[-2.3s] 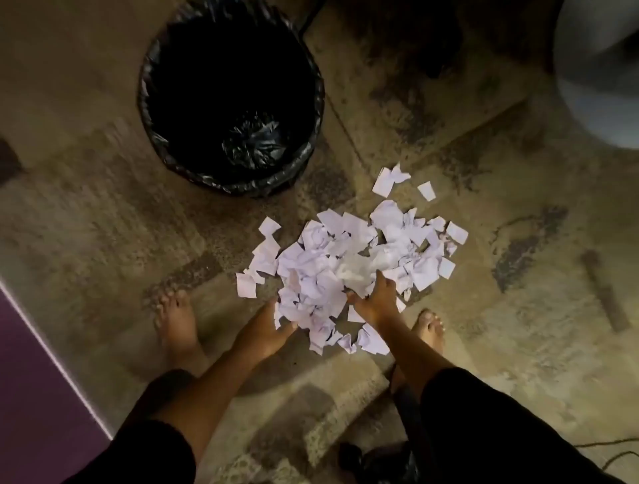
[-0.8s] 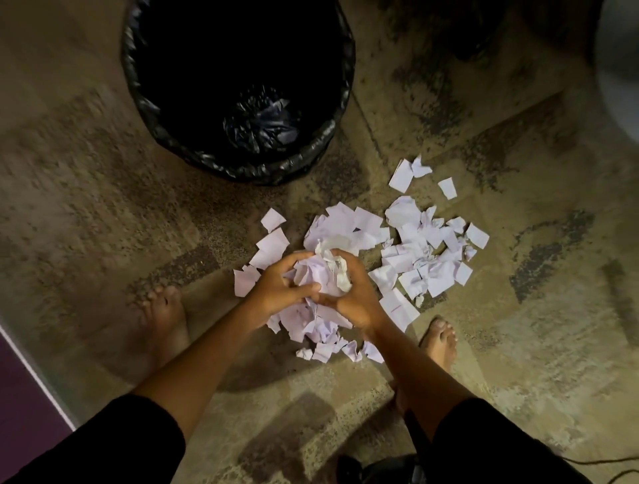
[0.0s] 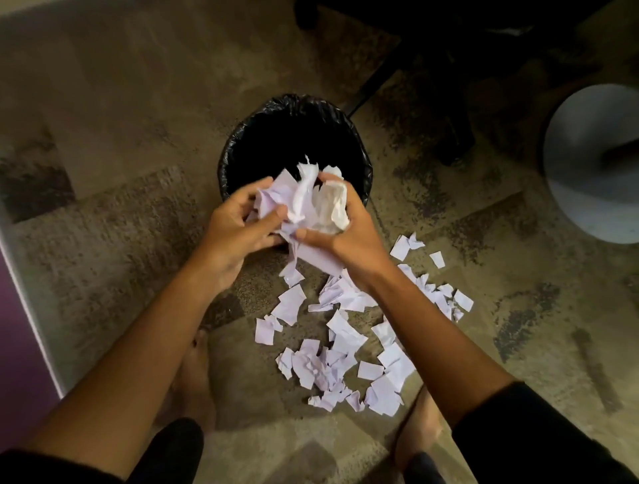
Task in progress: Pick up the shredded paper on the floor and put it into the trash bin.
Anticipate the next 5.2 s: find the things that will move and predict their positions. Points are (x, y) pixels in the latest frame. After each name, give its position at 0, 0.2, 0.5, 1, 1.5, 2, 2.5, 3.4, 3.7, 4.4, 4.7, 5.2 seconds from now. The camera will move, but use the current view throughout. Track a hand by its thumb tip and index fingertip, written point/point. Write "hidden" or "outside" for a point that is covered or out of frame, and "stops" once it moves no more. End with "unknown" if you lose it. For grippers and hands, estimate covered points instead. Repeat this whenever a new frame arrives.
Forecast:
handful of torn white paper: (344, 292) (344, 292) (344, 292) (344, 292) (348, 289) (347, 288) (349, 298) (304, 195) (296, 199) (296, 199) hidden hidden
handful of torn white paper: (315, 366) (315, 366) (315, 366) (315, 366) (315, 366) (315, 366) (315, 366) (315, 366) (315, 366) (315, 366) (312, 369) (332, 378)
left hand: (282, 213)/(274, 184) (258, 177)/(264, 179) (236, 181)/(256, 190) (268, 273)/(283, 275) (333, 290)/(311, 277) (343, 283)/(339, 280) (333, 282)/(350, 285) (235, 169)/(268, 167) (212, 180)/(238, 180) (294, 345)/(289, 344) (299, 362)/(276, 352) (336, 369)/(327, 361)
right hand: (293, 236)/(316, 180) (297, 208)/(324, 173) (316, 186)/(351, 177) (381, 297)/(388, 288) (363, 280)/(382, 271) (349, 283)/(360, 276) (354, 299)/(358, 289) (323, 180)/(329, 162) (324, 179)/(330, 167) (403, 368)/(405, 370) (413, 384)/(433, 396) (350, 373)/(356, 368)

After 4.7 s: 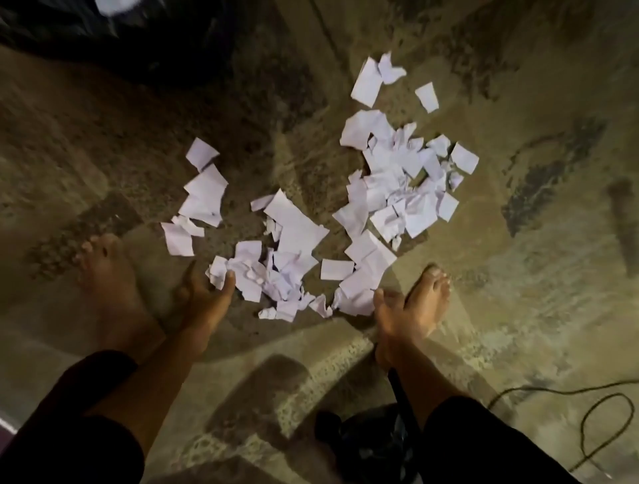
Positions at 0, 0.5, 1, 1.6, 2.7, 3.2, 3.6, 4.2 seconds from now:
handful of torn white paper: (262, 277) (293, 284) (295, 287) (264, 224) outside outside hidden hidden
handful of torn white paper: (401, 190) (401, 190) (401, 190) (401, 190) (401, 190) (401, 190) (393, 191) (364, 213)
left hand: (231, 273)/(199, 265) (285, 274)/(276, 267) (281, 285)/(292, 282) (188, 233)/(200, 264) unknown
right hand: (393, 278)/(420, 288) (304, 278)/(315, 270) (288, 283)/(297, 267) (219, 227)/(235, 191) outside (431, 168)/(423, 161) (469, 153)/(489, 146) (361, 191)/(382, 167)

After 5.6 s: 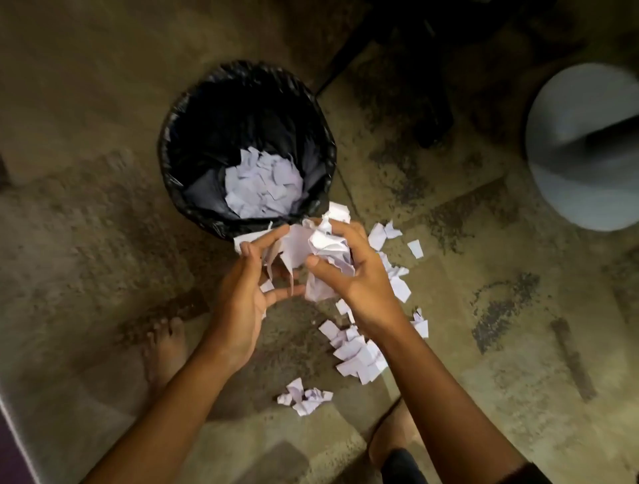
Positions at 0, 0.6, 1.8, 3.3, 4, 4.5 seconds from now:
handful of torn white paper: (310, 254) (229, 170) hidden hidden hidden hidden
handful of torn white paper: (357, 354) (357, 354) (370, 350) (346, 369) (300, 315) (238, 173)
left hand: (247, 240)/(284, 227) (153, 153)/(196, 143) (309, 385)/(270, 384) (338, 350)/(338, 348) (271, 298)/(301, 292) (154, 154)/(202, 144)
right hand: (309, 262)/(317, 228) (263, 159)/(287, 137) (431, 321)/(439, 317) (334, 372)/(346, 345) (286, 320)/(300, 281) (228, 164)/(245, 116)

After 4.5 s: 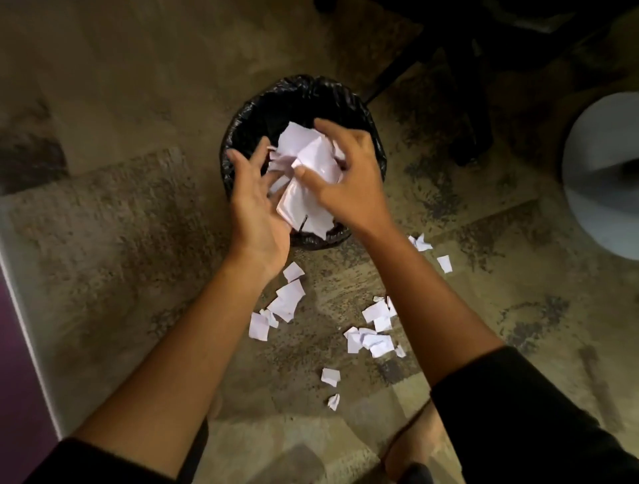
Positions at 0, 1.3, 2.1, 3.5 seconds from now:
handful of torn white paper: (399, 290) (399, 290) (377, 308) (331, 219)
left hand: (235, 156)/(270, 149) (361, 327)/(339, 341) (377, 311)/(370, 309) (318, 218)/(335, 207)
right hand: (297, 169)/(315, 125) (426, 241)/(433, 231) (380, 313)/(384, 290) (335, 232)/(341, 193)

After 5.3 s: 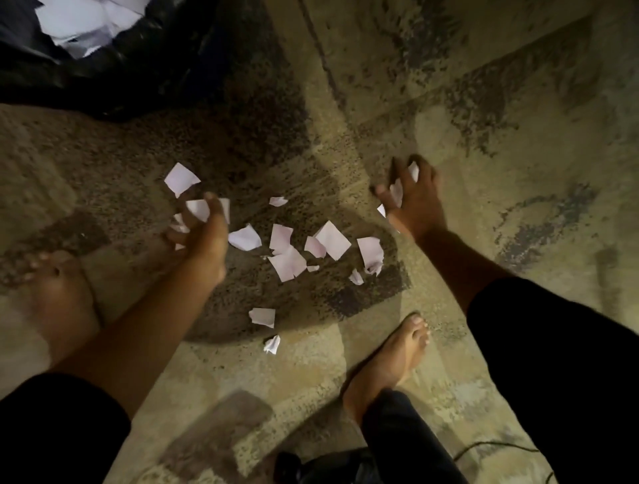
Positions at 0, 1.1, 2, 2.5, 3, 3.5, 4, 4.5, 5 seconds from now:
handful of torn white paper: (290, 245) (297, 248) (165, 106) outside outside hidden hidden hidden hidden
small white paper scraps: (181, 180) (181, 180) (181, 180) (181, 180) (181, 180) (190, 178) (235, 210) (268, 217) (278, 224)
small white paper scraps: hidden hidden (306, 259) (306, 259) (306, 259) (306, 259) (306, 259) (300, 256) (287, 253)
single white paper scrap: (413, 172) (367, 265) (367, 265) (367, 265) (367, 265) (371, 263) (326, 284) hidden hidden
left hand: (210, 193)/(184, 212) (300, 264)/(292, 241) unknown
right hand: (375, 187)/(395, 164) (289, 265)/(304, 240) outside unknown

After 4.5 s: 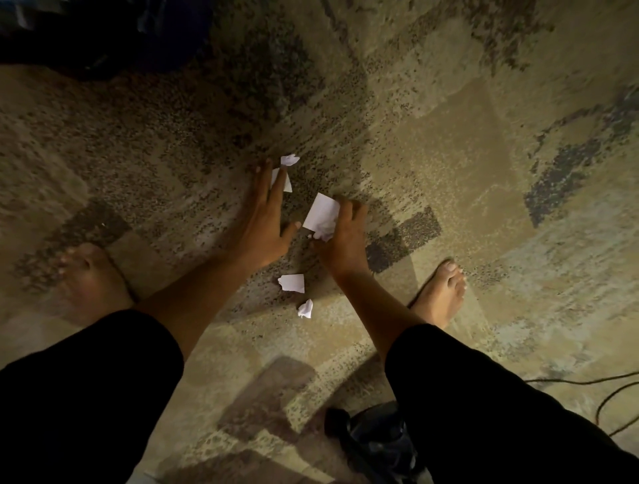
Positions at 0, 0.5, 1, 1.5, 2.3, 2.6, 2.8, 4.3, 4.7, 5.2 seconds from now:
small white paper scraps: (282, 180) (293, 185) (300, 175) (264, 190) outside hidden hidden hidden hidden hidden
small white paper scraps: (321, 216) (308, 215) (291, 219) (329, 191) outside hidden hidden hidden hidden hidden
small white paper scraps: (292, 283) (292, 283) (292, 283) (292, 283) (292, 283) (292, 283) (292, 283) (313, 296) (303, 294) (294, 288)
single white paper scrap: hidden hidden hidden (319, 213) (319, 213) (319, 213) (319, 213) (326, 227) (327, 230) (322, 238)
left hand: (296, 223)/(278, 170) (269, 194)/(310, 145) (287, 180)/(301, 173) (261, 203)/(259, 185) unknown
right hand: (314, 244)/(337, 203) (306, 234)/(305, 197) (307, 225)/(300, 222) (329, 204)/(328, 191) unknown

